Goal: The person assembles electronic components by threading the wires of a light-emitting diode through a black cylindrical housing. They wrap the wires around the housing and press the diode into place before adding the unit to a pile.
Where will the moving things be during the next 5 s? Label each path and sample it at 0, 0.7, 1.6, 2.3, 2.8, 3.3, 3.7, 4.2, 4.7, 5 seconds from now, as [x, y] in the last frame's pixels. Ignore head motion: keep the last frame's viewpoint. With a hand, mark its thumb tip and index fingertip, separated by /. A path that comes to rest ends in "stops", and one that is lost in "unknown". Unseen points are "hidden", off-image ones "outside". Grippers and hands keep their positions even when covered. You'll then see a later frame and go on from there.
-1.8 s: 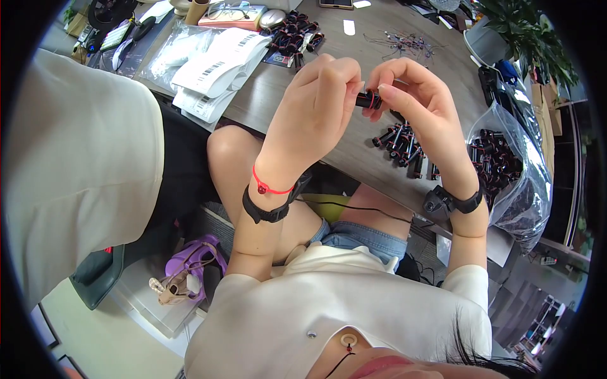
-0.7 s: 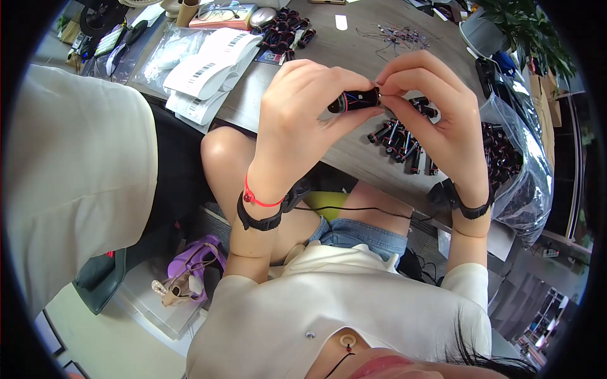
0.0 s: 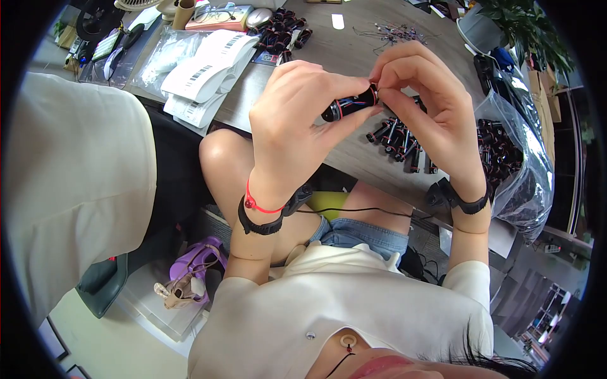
black cylindrical housing with red rings: [350, 103] [362, 120] [361, 124] [363, 125] [374, 73] [371, 81] [381, 83] [384, 83] [380, 61] [385, 63]
left hand: [359, 105]/[355, 78] [371, 109]/[377, 93] [371, 112]/[371, 102] [371, 111]/[372, 101] [369, 83]/[372, 64] [368, 86]/[365, 45] [381, 93]/[368, 53] [379, 85]/[371, 51] [374, 80]/[362, 46] [359, 86]/[355, 64]
right hand: [390, 96]/[387, 89] [396, 102]/[397, 94] [397, 107]/[398, 101] [399, 113]/[402, 107] [397, 84]/[393, 69] [396, 73]/[384, 50] [395, 67]/[382, 56] [400, 67]/[387, 61] [401, 63]/[394, 36] [408, 76]/[409, 41]

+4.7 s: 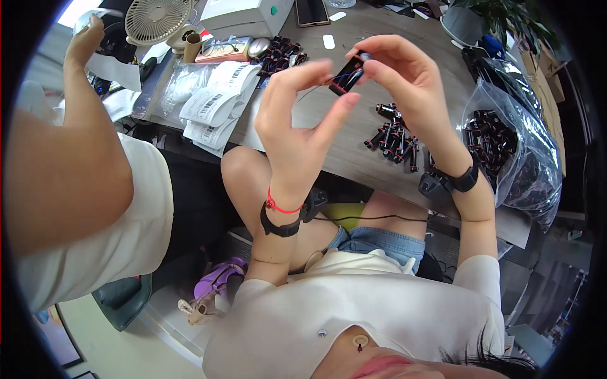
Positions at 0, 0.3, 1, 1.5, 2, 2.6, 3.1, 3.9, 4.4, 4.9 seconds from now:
black cylindrical housing with red rings: [348, 74] [347, 75] [338, 81] [335, 86] [332, 78] [301, 63] hidden hidden hidden hidden
black cylindrical housing with red rings: hidden hidden hidden hidden hidden hidden [387, 86] [364, 76] [356, 80] [333, 77]
light-emitting diode with thin wires: hidden hidden hidden hidden hidden hidden hidden [381, 61] [355, 65] [350, 62]
left hand: [344, 90]/[327, 65] [333, 97]/[324, 80] [328, 94]/[323, 85] [335, 96]/[330, 88] [328, 90]/[326, 81] [315, 71]/[310, 63] [356, 77]/[352, 68] [355, 78]/[362, 69] [350, 74]/[363, 70] [344, 70]/[348, 64]
right hand: [365, 71]/[355, 51] [369, 80]/[361, 52] [359, 89]/[349, 63] [351, 95]/[342, 76] [352, 91]/[347, 73] [389, 91]/[392, 79] [392, 95]/[395, 87] [393, 79]/[393, 73] [363, 68]/[362, 61] [360, 72]/[355, 60]

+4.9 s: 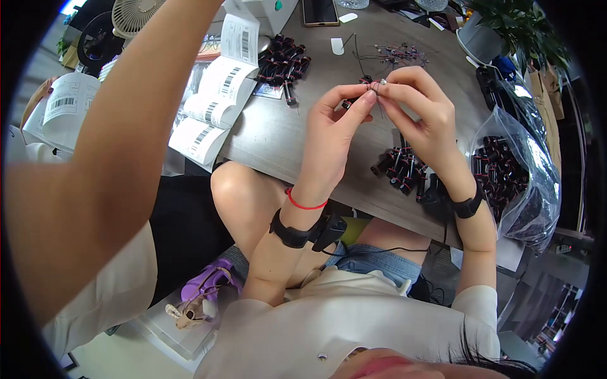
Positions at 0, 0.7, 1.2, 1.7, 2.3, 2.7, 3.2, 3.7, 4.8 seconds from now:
black cylindrical housing with red rings: [355, 100] [371, 95] [371, 110] [379, 124] [383, 124] [390, 126] [391, 130] [391, 137] [392, 142]
light-emitting diode with thin wires: [377, 85] [414, 78] [427, 105] [397, 115] [401, 122] [404, 129] [404, 133] [403, 137] [400, 143]
left hand: [369, 95]/[372, 87] [372, 100]/[371, 72] [375, 111]/[386, 93] [387, 133]/[396, 109] [393, 134]/[395, 108] [391, 136]/[400, 104] [392, 144]/[402, 111] [389, 149]/[398, 116] [395, 155]/[394, 125]
right hand: [386, 98]/[383, 85] [411, 89]/[408, 78] [428, 112]/[422, 103] [411, 122]/[410, 108] [413, 126]/[410, 114] [417, 134]/[412, 119] [415, 138]/[410, 122] [412, 143]/[410, 125] [407, 141]/[415, 104]

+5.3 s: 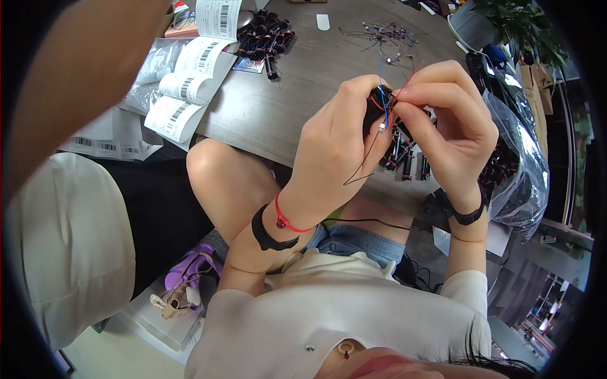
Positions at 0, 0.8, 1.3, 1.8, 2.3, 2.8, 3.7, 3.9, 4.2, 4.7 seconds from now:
black cylindrical housing with red rings: [377, 106] [368, 104] [376, 118] [363, 114] [364, 111] [376, 103] [362, 79] stops
light-emitting diode with thin wires: [389, 101] [374, 98] [383, 112] [373, 106] [372, 101] [385, 105] [389, 70] [387, 69] stops
left hand: [386, 111]/[384, 84] [379, 111]/[369, 87] [393, 126]/[386, 117] [374, 116]/[377, 102] [358, 72]/[385, 87] [370, 86]/[367, 84] [362, 94]/[366, 70] [358, 95]/[361, 66] [358, 93]/[350, 60] [351, 91]/[351, 67]
right hand: [399, 113]/[404, 100] [392, 110]/[391, 97] [407, 118]/[403, 109] [396, 115]/[391, 103] [390, 106]/[382, 93] [396, 103]/[402, 87] [402, 91]/[406, 78] [400, 91]/[403, 79] [395, 93]/[398, 80] [392, 93]/[392, 81]

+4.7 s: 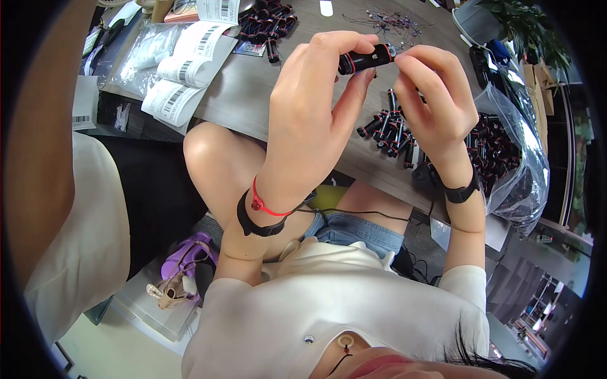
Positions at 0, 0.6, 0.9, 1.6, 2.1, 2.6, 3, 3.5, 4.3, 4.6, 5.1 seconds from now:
black cylindrical housing with red rings: [366, 59] [362, 59] [365, 60] [366, 61] [374, 63] [362, 48] [393, 82] [413, 101] [381, 63] [382, 65] [394, 84]
light-emitting diode with thin wires: [392, 50] [388, 52] [391, 56] [386, 64] [392, 61] [381, 48] [422, 85] [439, 99] [400, 62] [400, 63] [414, 85]
left hand: [358, 70]/[361, 44] [359, 74]/[366, 49] [362, 73]/[367, 52] [360, 65]/[355, 56] [373, 68]/[375, 45] [348, 50]/[359, 38] [389, 82]/[395, 72] [407, 109]/[414, 97] [366, 75]/[375, 63] [366, 75]/[377, 65] [381, 95]/[383, 84]
right hand: [399, 75]/[401, 62] [396, 73]/[395, 58] [389, 71]/[389, 43] [382, 82]/[381, 53] [393, 70]/[384, 49] [391, 107]/[381, 101] [452, 105]/[461, 80] [458, 60]/[465, 44] [429, 75]/[423, 64] [424, 81]/[415, 69] [416, 98]/[409, 70]

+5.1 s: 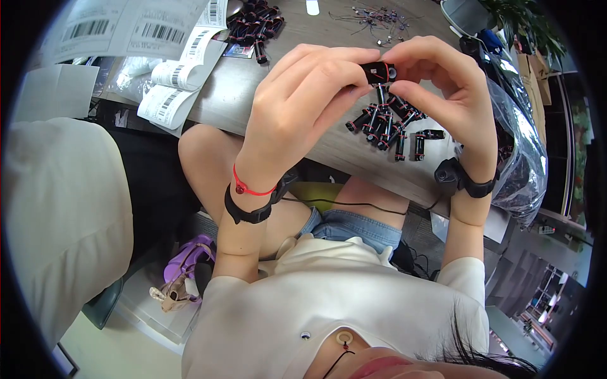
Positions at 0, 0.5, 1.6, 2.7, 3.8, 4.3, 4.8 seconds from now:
black cylindrical housing with red rings: [372, 73] [363, 65] [344, 58] [347, 51] [366, 46] [363, 58] [355, 65]
light-emitting diode with thin wires: [392, 73] [384, 68] [365, 58] [371, 47] [373, 47] [376, 52] [379, 57]
left hand: [360, 85]/[359, 73] [348, 75]/[350, 64] [331, 60]/[321, 54] [344, 63]/[346, 44] [340, 69]/[345, 46] [343, 72]/[351, 60] [343, 76]/[344, 66]
right hand: [396, 87]/[387, 58] [388, 79]/[380, 54] [360, 72]/[356, 50] [370, 60]/[367, 35] [403, 47]/[400, 37] [405, 60]/[391, 49] [396, 68]/[387, 48]

